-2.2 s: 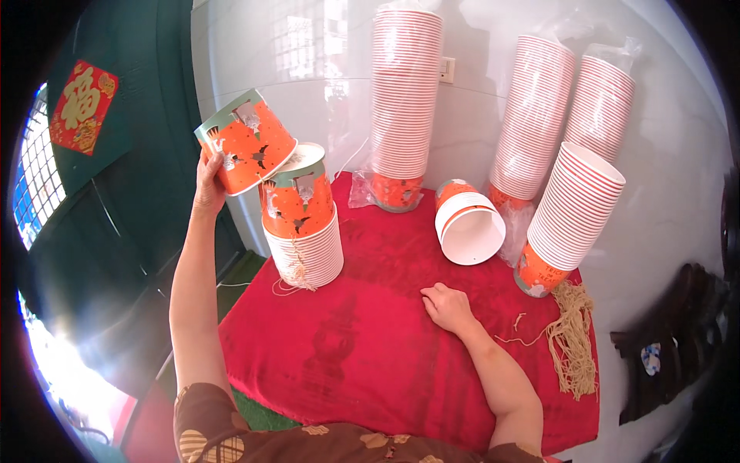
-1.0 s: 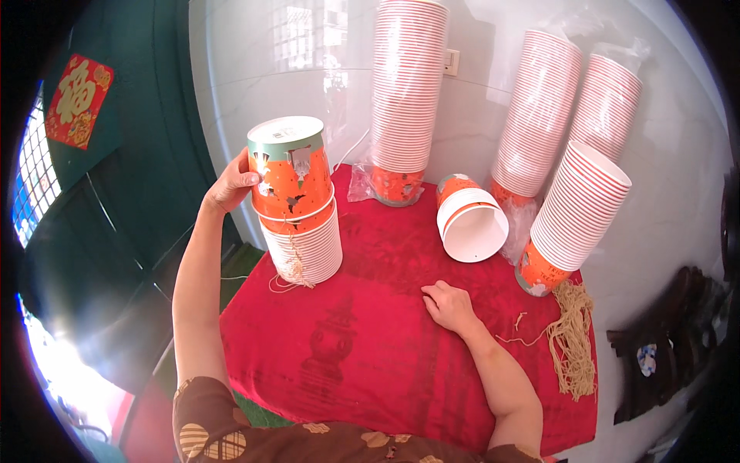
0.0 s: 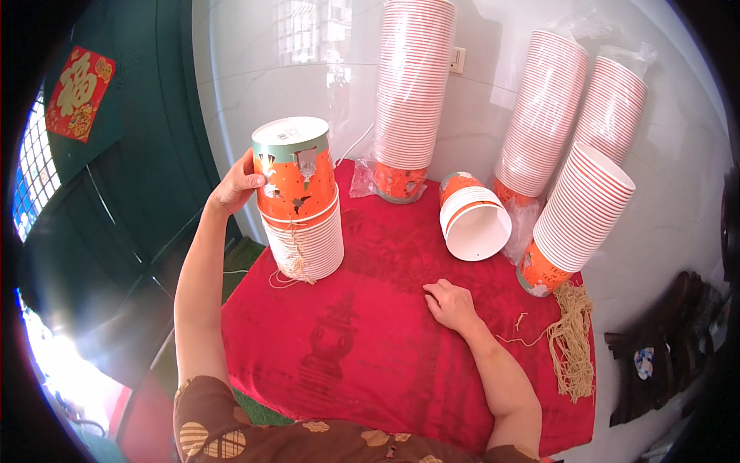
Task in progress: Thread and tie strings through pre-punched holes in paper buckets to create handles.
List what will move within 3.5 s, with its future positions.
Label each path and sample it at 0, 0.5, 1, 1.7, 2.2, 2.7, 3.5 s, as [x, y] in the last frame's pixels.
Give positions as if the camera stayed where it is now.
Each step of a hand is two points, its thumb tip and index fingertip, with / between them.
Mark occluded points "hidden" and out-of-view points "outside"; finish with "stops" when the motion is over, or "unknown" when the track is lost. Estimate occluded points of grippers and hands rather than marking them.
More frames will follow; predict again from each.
orange paper bucket: [295, 170] hidden hidden [296, 174] [294, 174] [296, 185] [300, 181]

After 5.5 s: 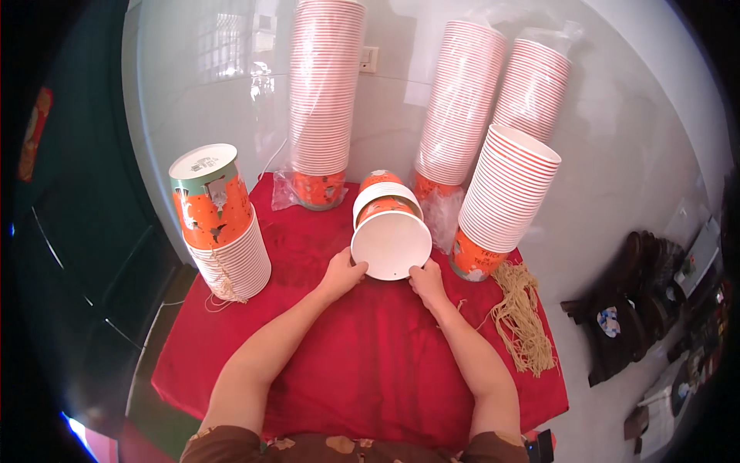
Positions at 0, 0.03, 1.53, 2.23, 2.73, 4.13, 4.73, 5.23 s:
orange paper bucket: [391, 238] [390, 241] [351, 301] stops
piece of tan twine: [482, 323] [482, 323] [485, 313] [451, 335] [441, 350] stops
left hand: [359, 262]/[356, 255] [361, 267]/[357, 258] [330, 341]/[292, 278] [352, 367]/[351, 383] [365, 373]/[363, 392] [333, 318]/[337, 305] [365, 329]/[371, 327] [361, 313]/[352, 318]
right hand: [410, 265]/[407, 259] [411, 268]/[407, 262] [439, 326]/[445, 324] [387, 368]/[395, 367] [375, 382]/[383, 380] [379, 345]/[391, 348] [376, 335]/[385, 338] [379, 353]/[386, 350]

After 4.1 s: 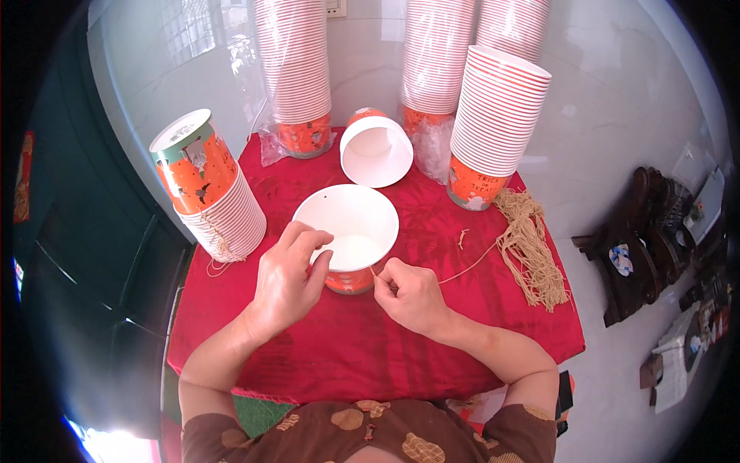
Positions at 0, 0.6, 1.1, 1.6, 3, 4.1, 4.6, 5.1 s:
piece of tan twine: [445, 281] [445, 277] [445, 280] [445, 280] [442, 277] [462, 267] [452, 270] [446, 279]
left hand: [324, 256]/[326, 241] [362, 266]/[369, 264] [356, 249]/[348, 256] [356, 263]/[345, 271] [364, 276]/[361, 278] [373, 282]/[374, 278] stops

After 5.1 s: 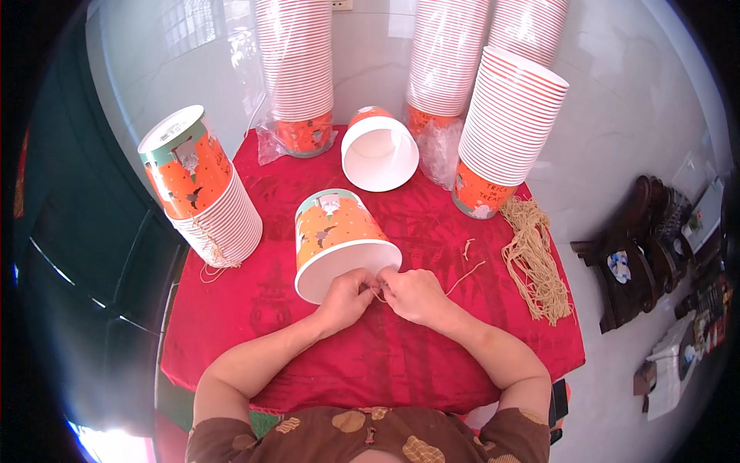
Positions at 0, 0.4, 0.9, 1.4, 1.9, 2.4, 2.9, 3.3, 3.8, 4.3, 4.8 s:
left hand: [374, 289]/[373, 288] [372, 289]/[370, 287] [369, 289]/[368, 287] [369, 287]/[370, 281] [363, 289]/[368, 280] [366, 285]/[363, 280] [366, 287]/[361, 281] [363, 285]/[360, 280] [358, 281]/[356, 280] [354, 273]/[351, 273] [367, 284]/[362, 289]
right hand: [386, 289]/[388, 284] [387, 287]/[387, 285] [381, 299]/[383, 300] [383, 280]/[383, 272] [383, 278]/[383, 274] [383, 278]/[378, 269] [380, 284]/[376, 277] [379, 287]/[379, 283] [381, 298]/[381, 295] stops

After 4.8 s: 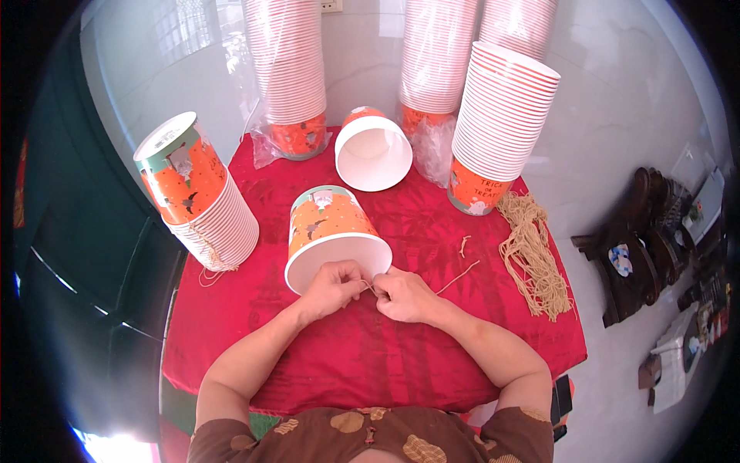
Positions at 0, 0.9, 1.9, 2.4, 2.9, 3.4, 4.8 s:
right hand: [382, 298]/[383, 294] [383, 299]/[390, 300] [376, 295]/[382, 287] [379, 290]/[383, 289] [375, 288]/[378, 287] [380, 281]/[381, 265] [366, 285]/[370, 283]

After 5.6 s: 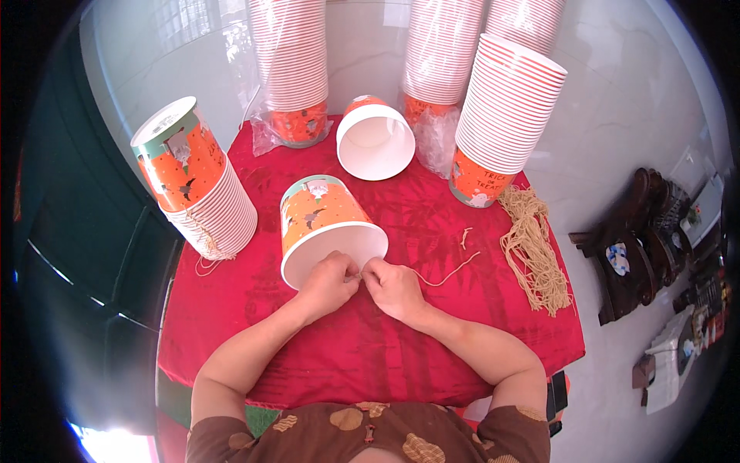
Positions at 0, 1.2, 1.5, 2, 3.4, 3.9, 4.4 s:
right hand: [366, 274]/[369, 273] [364, 281]/[366, 277] [364, 281]/[365, 278] [365, 275]/[365, 273] [379, 287]/[377, 278] [378, 289]/[375, 283] [381, 288]/[378, 286]

